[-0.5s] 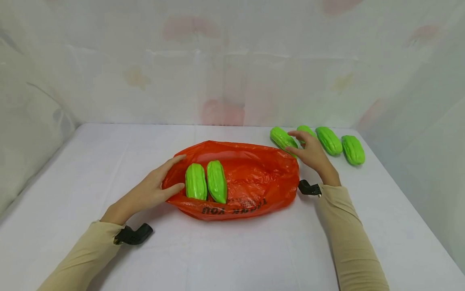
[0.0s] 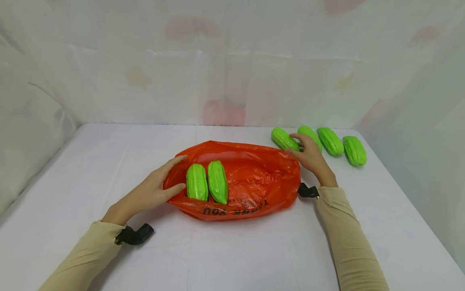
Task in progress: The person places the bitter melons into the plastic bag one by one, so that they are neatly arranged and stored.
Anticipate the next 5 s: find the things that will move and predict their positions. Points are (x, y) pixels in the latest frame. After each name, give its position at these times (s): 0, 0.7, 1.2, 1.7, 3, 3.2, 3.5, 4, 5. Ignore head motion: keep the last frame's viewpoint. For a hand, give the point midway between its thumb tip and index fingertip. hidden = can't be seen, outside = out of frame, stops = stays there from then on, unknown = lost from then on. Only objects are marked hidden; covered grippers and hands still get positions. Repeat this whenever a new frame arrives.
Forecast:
green bitter melon: (286, 141) (287, 142) (289, 145) (291, 147) (290, 147) (291, 147) (294, 145) (299, 140) (298, 132)
right hand: (284, 143) (286, 144) (288, 146) (290, 147) (283, 145) (284, 145) (286, 142) (291, 139) (290, 129)

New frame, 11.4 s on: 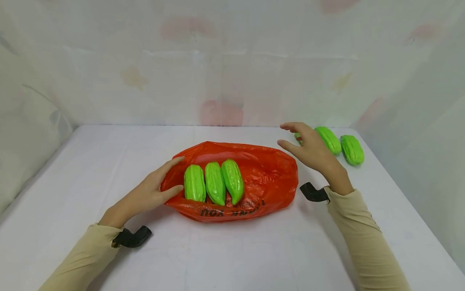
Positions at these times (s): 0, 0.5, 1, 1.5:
right hand: (275, 135) (288, 136) (294, 135) (296, 134)

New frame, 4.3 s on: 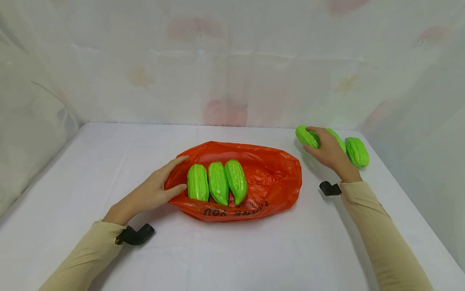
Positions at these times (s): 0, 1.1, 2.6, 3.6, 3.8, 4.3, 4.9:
green bitter melon: (309, 138) (305, 141) (272, 155) (249, 162) (248, 164) (252, 165) (254, 172)
right hand: (302, 137) (298, 141) (264, 157) (241, 163) (241, 163) (245, 163) (247, 165)

